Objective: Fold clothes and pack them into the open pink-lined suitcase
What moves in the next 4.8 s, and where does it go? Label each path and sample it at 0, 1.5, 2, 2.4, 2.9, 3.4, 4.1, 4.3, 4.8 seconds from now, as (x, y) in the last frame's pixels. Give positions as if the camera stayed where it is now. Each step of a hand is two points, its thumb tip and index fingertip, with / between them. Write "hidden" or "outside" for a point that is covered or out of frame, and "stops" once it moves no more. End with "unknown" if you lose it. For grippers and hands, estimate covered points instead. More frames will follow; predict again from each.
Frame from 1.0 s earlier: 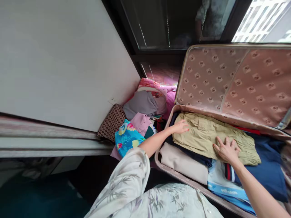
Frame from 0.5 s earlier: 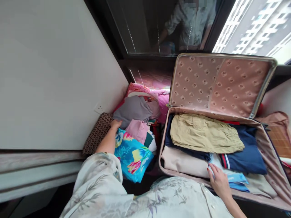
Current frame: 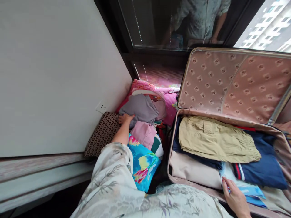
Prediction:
grey-lavender folded garment: (139, 108) hidden (143, 112) (150, 119) (171, 140) (237, 165) (207, 158) (202, 155) (196, 157)
right hand: (222, 183)/(220, 179) (222, 183)/(218, 177) (223, 182)/(218, 176) (223, 182)/(218, 175) (221, 170)/(224, 154) (217, 182)/(242, 153) (221, 170)/(217, 168) (217, 172)/(214, 165) (210, 173)/(205, 162)

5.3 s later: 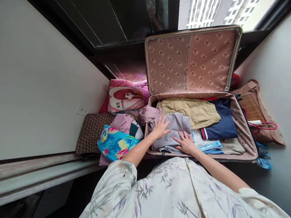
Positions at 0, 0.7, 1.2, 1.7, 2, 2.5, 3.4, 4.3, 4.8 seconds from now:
grey-lavender folded garment: (170, 130) (169, 137) stops
dusty mauve garment: (149, 114) (126, 98) (128, 103) stops
bright blue floral garment: (117, 144) (117, 144) (115, 150) (129, 169) (181, 153) (225, 143) (216, 143) (206, 143) (206, 143)
light pink folded garment: (122, 123) (122, 123) (122, 123) (122, 123) (122, 123) (122, 123) (122, 123) (121, 136) (119, 138)
left hand: (168, 131)/(169, 120) (111, 97)/(105, 92) (109, 138)/(107, 135) (125, 156)/(117, 157) (159, 143)/(149, 141) (195, 135)/(194, 128) (202, 146)/(200, 133) (111, 155)/(102, 154) (111, 154)/(106, 154)
right hand: (177, 147)/(173, 137) (178, 143)/(175, 136) (177, 144)/(174, 136) (148, 158)/(140, 138) (189, 147)/(187, 138) (237, 140)/(233, 138) (216, 138)/(215, 129) (144, 124)/(144, 118) (122, 120)/(125, 115)

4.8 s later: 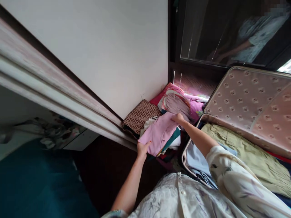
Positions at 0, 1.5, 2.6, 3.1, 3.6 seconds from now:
light pink folded garment: (159, 133) (222, 137) stops
mustard brown folded garment: hidden (158, 132) (159, 130) (175, 122) (211, 162)
left hand: (149, 142)/(145, 139) (211, 150)/(213, 140) (155, 148)/(157, 138) (157, 138)/(162, 130) (193, 163)/(199, 163)
right hand: (171, 119)/(174, 117) (218, 150)/(224, 142) unknown

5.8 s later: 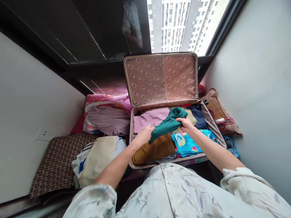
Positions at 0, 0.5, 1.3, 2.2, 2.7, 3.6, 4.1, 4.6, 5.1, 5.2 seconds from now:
dark teal folded garment: (169, 124) (187, 112) stops
cream folded garment: (98, 159) (98, 159) (98, 159) (103, 157) (104, 152) (190, 125) (194, 127) stops
white jersey with blue Chinese characters: (82, 162) (82, 162) (82, 162) (82, 162) (82, 162) (82, 162) (82, 162) (104, 157) (101, 156) (101, 155)
left hand: (150, 134)/(155, 130) (179, 126)/(179, 117) (184, 128)/(184, 123) (98, 182)/(100, 170) (86, 187)/(92, 175) (184, 139)/(186, 132) (188, 139)/(188, 130) (113, 168)/(107, 164) (92, 181)/(93, 171) (91, 180)/(94, 170)
right hand: (175, 119)/(178, 116) (197, 113)/(203, 109) (187, 117)/(189, 113) (107, 153)/(110, 151) (98, 148)/(104, 143) unknown

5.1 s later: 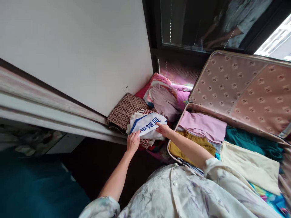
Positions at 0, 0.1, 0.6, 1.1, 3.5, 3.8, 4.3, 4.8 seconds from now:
white jersey with blue Chinese characters: (148, 124) (150, 123) (178, 119) (194, 125) (193, 128) stops
white shorts with blue stripes: hidden (146, 126) (146, 126) (146, 126) (150, 125) (168, 126) (209, 139) (213, 142)
left hand: (139, 137)/(142, 131) (140, 136)/(143, 131) (173, 139)/(178, 135) (193, 150)/(196, 143) (137, 130)/(136, 129) (155, 133)/(149, 127) (205, 163)/(191, 142) (205, 169)/(209, 156)

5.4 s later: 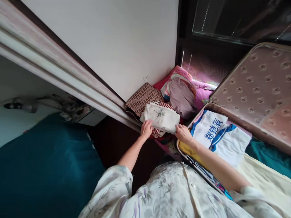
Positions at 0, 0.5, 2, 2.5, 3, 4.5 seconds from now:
off-white garment with bamboo print: (161, 117) (160, 117) (248, 168) (256, 169) (258, 178) (258, 178)
left hand: (151, 126)/(154, 121) (147, 120)/(152, 117) (264, 151)/(264, 150) (245, 148)/(250, 144) (168, 126)/(169, 123) (151, 120)/(156, 115)
right hand: (178, 132)/(177, 126) (171, 128)/(172, 122) (250, 188)/(248, 184) (259, 197)/(266, 190) (263, 200)/(267, 195) (183, 137)/(180, 132)

